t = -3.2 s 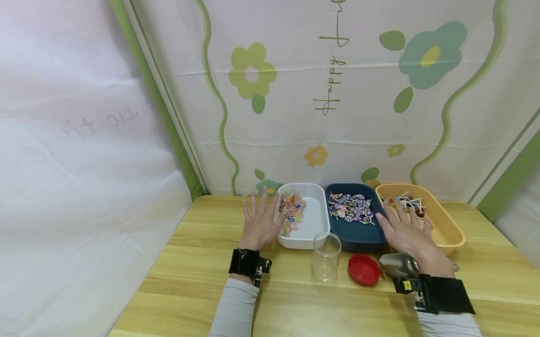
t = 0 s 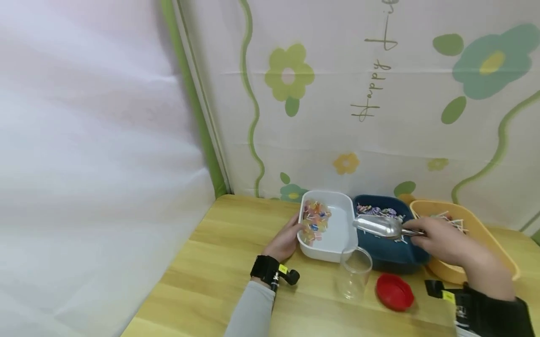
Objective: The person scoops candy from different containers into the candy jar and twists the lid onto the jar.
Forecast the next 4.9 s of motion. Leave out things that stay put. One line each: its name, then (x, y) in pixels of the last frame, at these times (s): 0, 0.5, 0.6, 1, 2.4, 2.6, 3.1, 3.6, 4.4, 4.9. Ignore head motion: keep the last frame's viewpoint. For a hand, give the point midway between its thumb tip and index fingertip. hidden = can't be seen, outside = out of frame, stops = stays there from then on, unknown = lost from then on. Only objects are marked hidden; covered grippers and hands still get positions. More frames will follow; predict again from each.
metal scoop: (384, 227) (354, 222) (352, 221) (341, 228) (324, 227) (324, 228) (338, 217) (367, 206) (395, 239) (395, 249)
right hand: (409, 238) (374, 233) (370, 229) (358, 228) (339, 233) (340, 233) (356, 224) (387, 218) (422, 241) (422, 249)

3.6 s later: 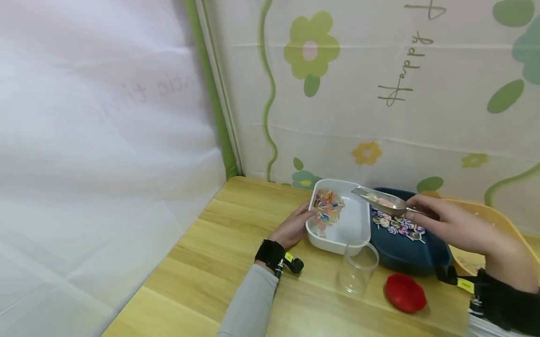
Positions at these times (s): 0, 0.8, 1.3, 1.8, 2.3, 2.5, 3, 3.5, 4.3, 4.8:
metal scoop: (386, 202) (415, 240) (414, 251) (414, 250) (415, 250) (414, 250) (416, 249) (414, 236) (381, 215) (364, 219)
right hand: (408, 216) (446, 245) (445, 253) (446, 254) (447, 254) (446, 254) (449, 252) (446, 242) (406, 222) (387, 224)

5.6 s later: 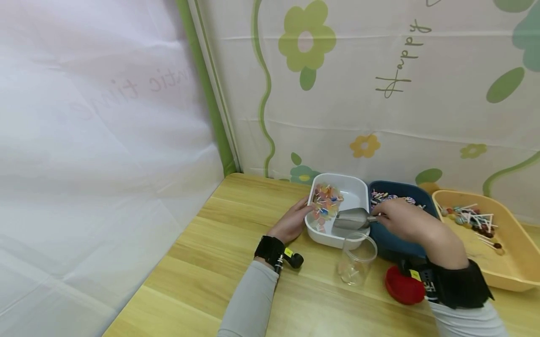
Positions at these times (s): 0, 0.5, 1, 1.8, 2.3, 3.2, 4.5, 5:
metal scoop: (354, 219) (352, 223) (351, 221) (346, 220) (340, 220) (333, 224) (336, 212) (348, 199)
right hand: (375, 223) (371, 225) (370, 225) (366, 225) (359, 226) (355, 230) (359, 220) (370, 210)

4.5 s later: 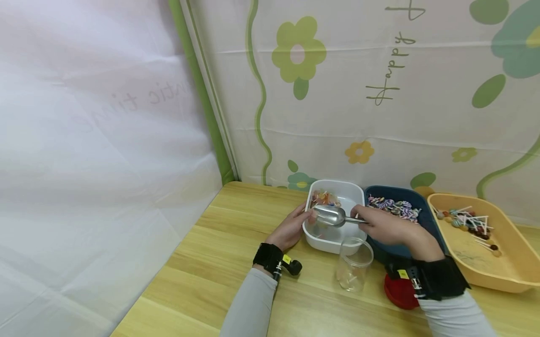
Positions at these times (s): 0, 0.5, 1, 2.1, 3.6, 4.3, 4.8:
metal scoop: (332, 216) (343, 203) (370, 199) (406, 248) (371, 214) (351, 226) (346, 226)
right hand: (355, 224) (365, 214) (397, 211) (436, 249) (397, 219) (366, 227) (364, 228)

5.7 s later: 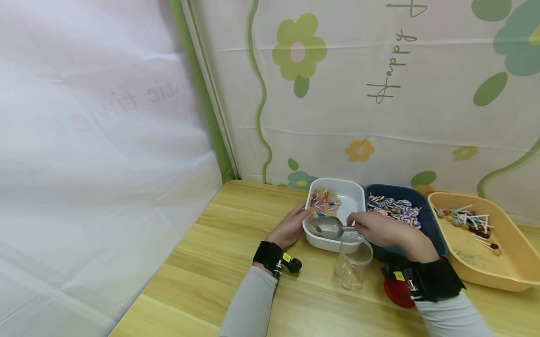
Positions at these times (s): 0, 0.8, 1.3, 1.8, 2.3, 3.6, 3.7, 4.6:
metal scoop: (331, 227) (334, 216) (345, 201) (360, 191) (394, 204) (405, 251) (405, 250) (367, 217)
right hand: (351, 231) (355, 227) (365, 216) (385, 210) (426, 214) (435, 250) (435, 251) (390, 222)

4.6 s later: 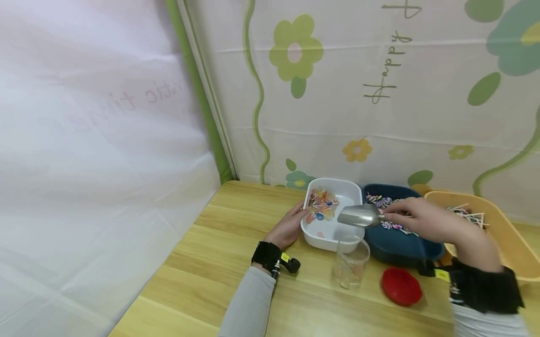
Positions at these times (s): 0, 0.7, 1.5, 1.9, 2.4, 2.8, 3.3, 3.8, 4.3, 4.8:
metal scoop: (364, 216) (346, 224) (330, 219) (327, 224) (331, 221) (326, 222) (328, 217) (329, 213) (338, 203) (359, 192)
right hand: (387, 221) (360, 226) (347, 223) (347, 225) (355, 223) (348, 224) (353, 221) (354, 218) (363, 211) (391, 203)

